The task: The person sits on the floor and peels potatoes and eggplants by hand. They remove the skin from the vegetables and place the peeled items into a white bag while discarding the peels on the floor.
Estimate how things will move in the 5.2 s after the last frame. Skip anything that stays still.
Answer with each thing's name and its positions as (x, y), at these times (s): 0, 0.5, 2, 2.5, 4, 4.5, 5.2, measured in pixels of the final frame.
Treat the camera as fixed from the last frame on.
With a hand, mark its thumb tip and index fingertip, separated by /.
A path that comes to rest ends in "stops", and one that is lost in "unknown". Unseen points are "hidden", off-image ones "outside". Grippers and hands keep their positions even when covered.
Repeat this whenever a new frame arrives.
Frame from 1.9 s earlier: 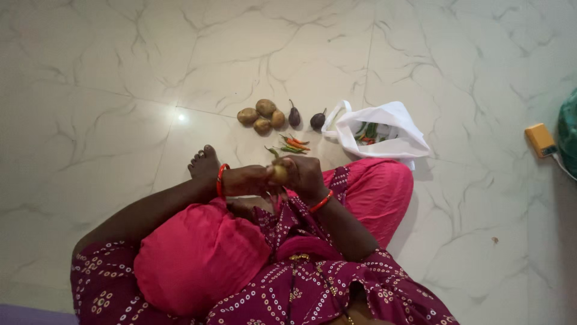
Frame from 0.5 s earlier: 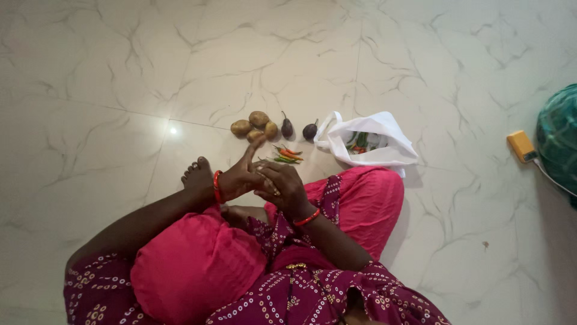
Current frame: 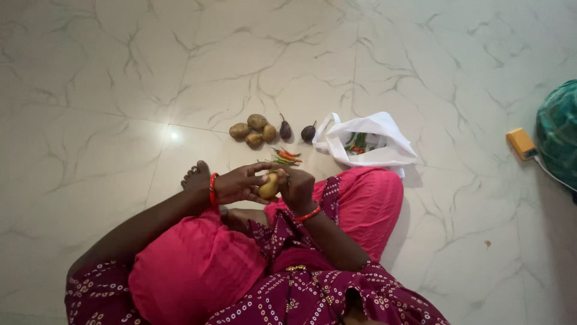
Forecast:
small brown potato: (269, 186) (269, 177) (315, 159) hidden hidden (299, 163) (245, 127)
left hand: (268, 177)/(279, 168) (263, 169)/(275, 161) (319, 163)/(311, 146) (324, 172)/(318, 155) (311, 170)/(313, 152) (308, 168)/(309, 149) (258, 123)/(255, 110)
right hand: (280, 169)/(275, 168) (275, 180)/(274, 162) (323, 151)/(312, 161) (320, 148)/(312, 159) (316, 149)/(303, 155) (311, 149)/(300, 153) (307, 154)/(298, 155)

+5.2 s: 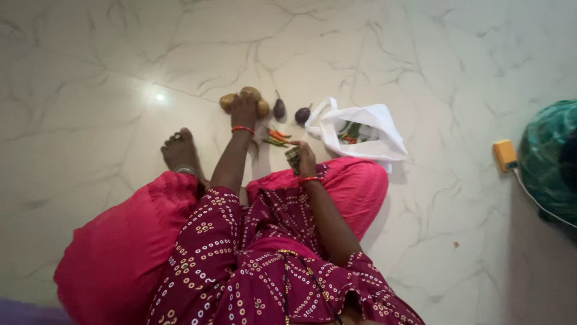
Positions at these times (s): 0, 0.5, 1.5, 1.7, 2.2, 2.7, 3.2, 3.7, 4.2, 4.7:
yellowish-brown potato: hidden hidden hidden hidden hidden hidden (361, 133) (269, 159) (261, 151) (264, 156)
left hand: (255, 99)/(254, 84) (274, 116)/(268, 102) (323, 193)/(324, 169) (301, 178)/(308, 157) (256, 163)/(259, 153) (261, 166)/(261, 164) (265, 152)/(268, 152) (275, 141)/(281, 150) (266, 141)/(280, 150) (270, 140)/(285, 156)
right hand: (302, 140)/(292, 140) (345, 131)/(345, 127) (363, 126)/(369, 114) (366, 128)/(372, 119) (369, 125)/(375, 121) (350, 140)/(363, 131) (349, 134)/(362, 126) (286, 151)/(285, 144) (259, 156)/(265, 139) (258, 175)/(266, 161)

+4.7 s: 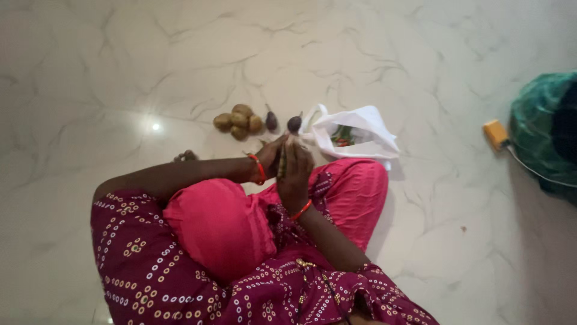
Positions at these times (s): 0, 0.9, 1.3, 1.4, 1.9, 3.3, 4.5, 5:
yellowish-brown potato: (282, 147) (288, 155) (279, 148) (284, 152) (278, 151) (270, 159) (284, 142) (278, 129)
left hand: (286, 133)/(301, 146) (284, 144)/(275, 135) (277, 134)/(278, 133) (280, 136)/(282, 133) (276, 133)/(282, 150) (263, 132)/(275, 143) (287, 137)/(292, 153) (272, 127)/(277, 124)
right hand: (281, 161)/(288, 145) (282, 166)/(280, 137) (275, 157)/(285, 129) (275, 156)/(285, 131) (287, 137)/(284, 136) (260, 160)/(265, 137) (294, 130)/(286, 127) (289, 143)/(291, 124)

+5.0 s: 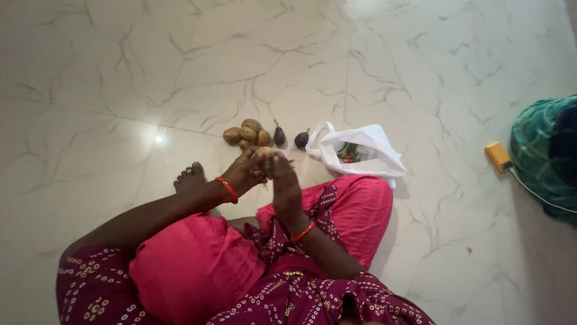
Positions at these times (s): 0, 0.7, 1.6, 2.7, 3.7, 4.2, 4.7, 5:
yellowish-brown potato: (266, 159) (270, 169) (259, 162) (266, 159) (271, 187) (275, 185) (281, 186) (284, 182)
left hand: (261, 155)/(266, 149) (269, 175)/(266, 157) (264, 169)/(267, 152) (264, 166)/(264, 150) (265, 180)/(265, 168) (265, 186)/(273, 163) (279, 199)/(280, 165) (280, 194)/(290, 162)
right hand: (275, 176)/(277, 158) (264, 183)/(277, 160) (263, 188)/(274, 163) (266, 181)/(278, 157) (258, 195)/(264, 171) (287, 187)/(273, 173) (297, 168)/(277, 174) (300, 162)/(283, 163)

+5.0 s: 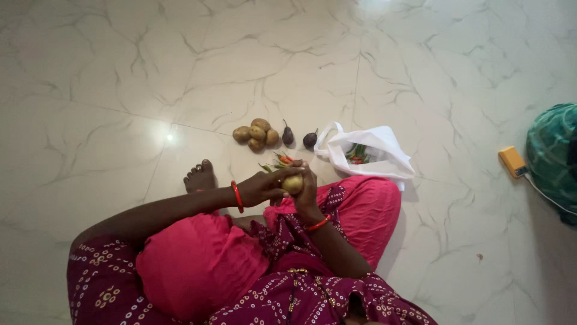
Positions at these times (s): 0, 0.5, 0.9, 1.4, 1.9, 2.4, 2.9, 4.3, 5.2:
yellowish-brown potato: (292, 183) (286, 168) (282, 165) (275, 170) (273, 179) (265, 184) (281, 181) (275, 185) (277, 173)
left hand: (288, 195)/(299, 163) (286, 183)/(284, 155) (275, 169)/(282, 166) (267, 161)/(283, 175) (268, 167)/(280, 183) (266, 159)/(282, 176) (271, 161)/(281, 185) (270, 164)/(286, 181) (276, 184)/(283, 177)
right hand: (308, 164)/(291, 164) (302, 171)/(296, 161) (285, 184)/(287, 170) (267, 192)/(266, 181) (263, 202)/(258, 195) (254, 198)/(264, 174) (278, 197)/(286, 163) (260, 198)/(280, 167) (284, 186)/(281, 169)

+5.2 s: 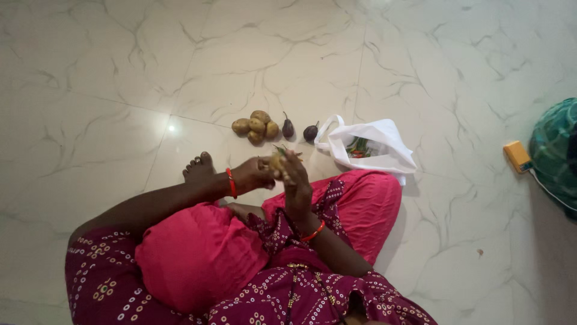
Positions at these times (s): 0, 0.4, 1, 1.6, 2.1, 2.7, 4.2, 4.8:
yellowish-brown potato: (279, 164) (270, 185) (277, 191) (273, 170) (279, 178) (284, 185) (278, 169) (270, 183)
left hand: (278, 175)/(284, 169) (272, 197)/(274, 191) (274, 181)/(275, 199) (278, 175)/(275, 153) (278, 170)/(279, 159) (278, 174)/(289, 171) (271, 161)/(281, 185) (270, 161)/(283, 177)
right hand: (286, 177)/(283, 160) (265, 195)/(271, 179) (284, 188)/(279, 184) (283, 170)/(274, 169) (268, 197)/(277, 167) (292, 186)/(283, 176) (281, 172)/(278, 160) (258, 191)/(274, 170)

